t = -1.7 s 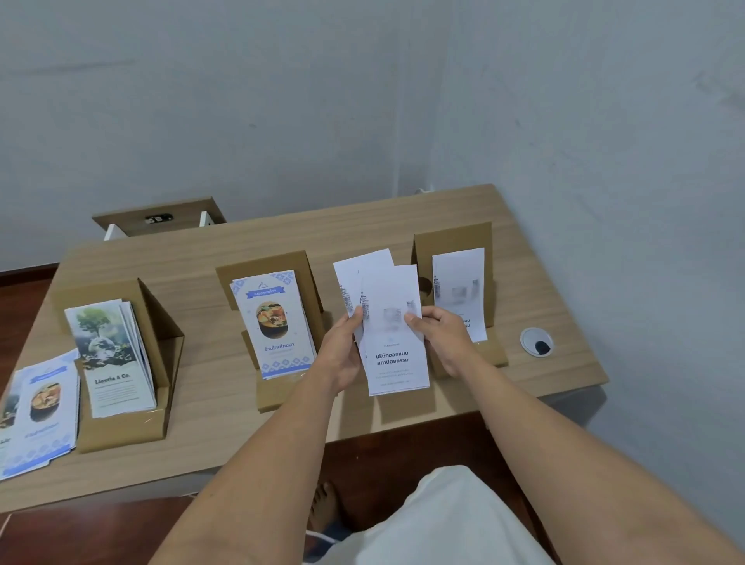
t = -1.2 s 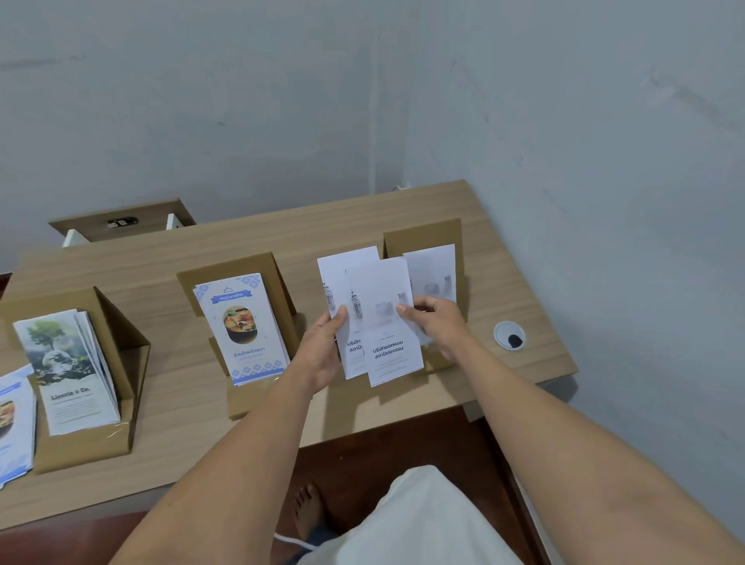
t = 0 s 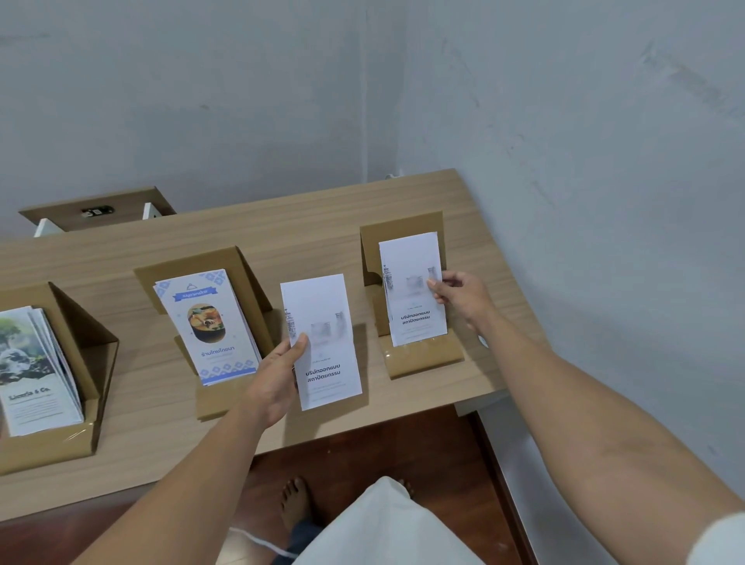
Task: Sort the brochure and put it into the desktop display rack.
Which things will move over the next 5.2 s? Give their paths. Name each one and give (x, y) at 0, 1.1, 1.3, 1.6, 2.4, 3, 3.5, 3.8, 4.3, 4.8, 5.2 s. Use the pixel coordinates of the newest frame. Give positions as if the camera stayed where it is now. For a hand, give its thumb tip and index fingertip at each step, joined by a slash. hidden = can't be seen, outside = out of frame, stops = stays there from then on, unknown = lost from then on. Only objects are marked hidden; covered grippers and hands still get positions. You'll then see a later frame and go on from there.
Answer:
white brochure with Thai text: (321, 341) (309, 306) (281, 304) (215, 325) outside outside outside outside outside outside outside
left hand: (307, 339)/(316, 332) (291, 304)/(304, 298) (261, 300)/(277, 294) (194, 321)/(212, 313) outside outside outside outside outside outside outside
right hand: (430, 284)/(433, 281) (381, 260)/(380, 275) (325, 282)/(327, 298) (239, 314)/(242, 335) (1, 456)/(3, 467) outside outside outside outside outside outside

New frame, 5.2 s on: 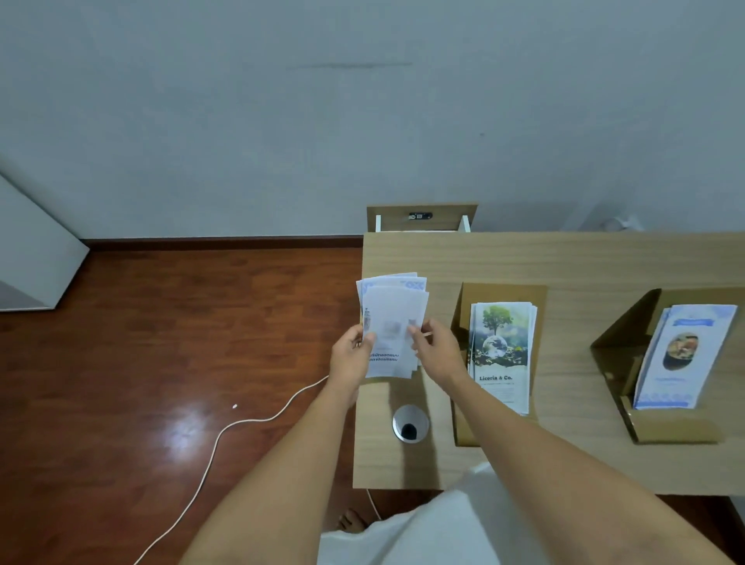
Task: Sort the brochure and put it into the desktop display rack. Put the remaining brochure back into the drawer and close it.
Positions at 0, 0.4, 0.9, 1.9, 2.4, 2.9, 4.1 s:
white brochure with Thai text: (392, 333) (396, 330) (400, 335) (290, 374) (165, 383) (161, 320) (226, 157)
stack of assorted brochures: (392, 324) (396, 326) (400, 333) (293, 375) (171, 383) (167, 322) (229, 161)
left hand: (373, 336)/(379, 332) (378, 321)/(383, 317) (376, 335)/(380, 331) (257, 362)/(272, 359) (128, 372)/(147, 368) (132, 308)/(144, 309) (216, 137)/(224, 143)
right hand: (411, 326)/(412, 335) (413, 314)/(413, 313) (422, 331)/(413, 324) (308, 350)/(308, 360) (182, 356)/(181, 368) (175, 297)/(176, 307) (242, 150)/(237, 157)

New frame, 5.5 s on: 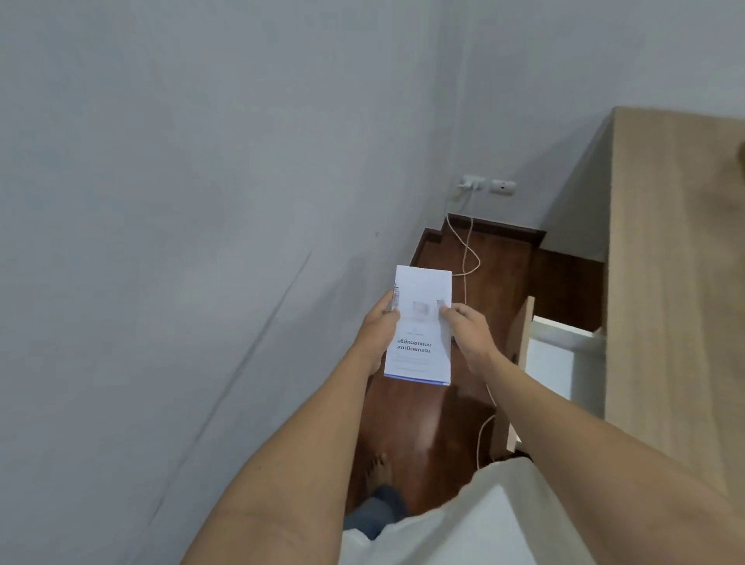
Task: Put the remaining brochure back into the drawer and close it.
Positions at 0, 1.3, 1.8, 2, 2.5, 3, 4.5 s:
white brochure with Thai text: (420, 324) (622, 285) (643, 300) (643, 319) (609, 342) (532, 331) (552, 356)
stack of assorted brochures: (420, 326) (619, 285) (640, 299) (640, 318) (607, 340) (530, 330) (549, 356)
left hand: (398, 312)/(408, 288) (599, 260)/(641, 263) (626, 277)/(672, 290) (633, 292)/(678, 308) (647, 313)/(658, 331) (658, 319)/(687, 319) (661, 327)/(700, 319)
right hand: (442, 309)/(437, 320) (647, 297)/(634, 301) (665, 314)/(653, 317) (661, 335)/(649, 344) (618, 359)/(618, 361) (543, 349)/(538, 344) (577, 368)/(577, 379)

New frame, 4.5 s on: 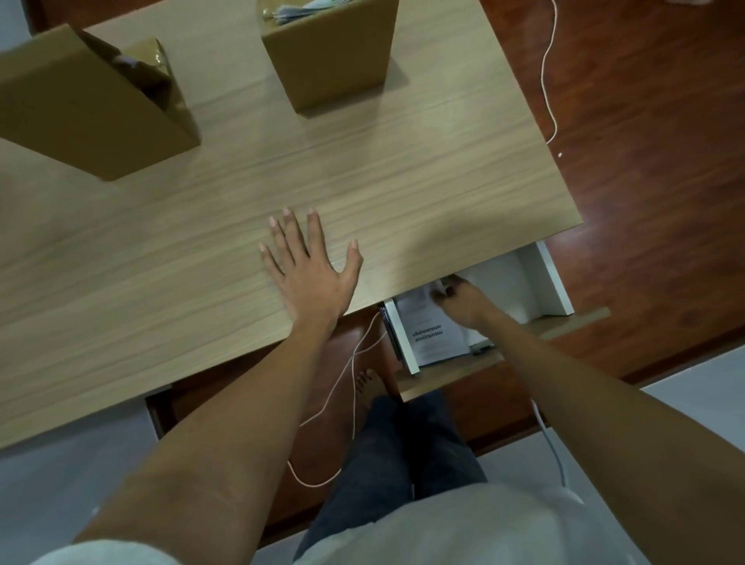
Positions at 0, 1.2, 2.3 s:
white drawer with wooden front: (483, 309) (481, 317) (457, 284)
right hand: (433, 294)/(433, 286) (481, 362)/(462, 301) (437, 308)/(433, 223)

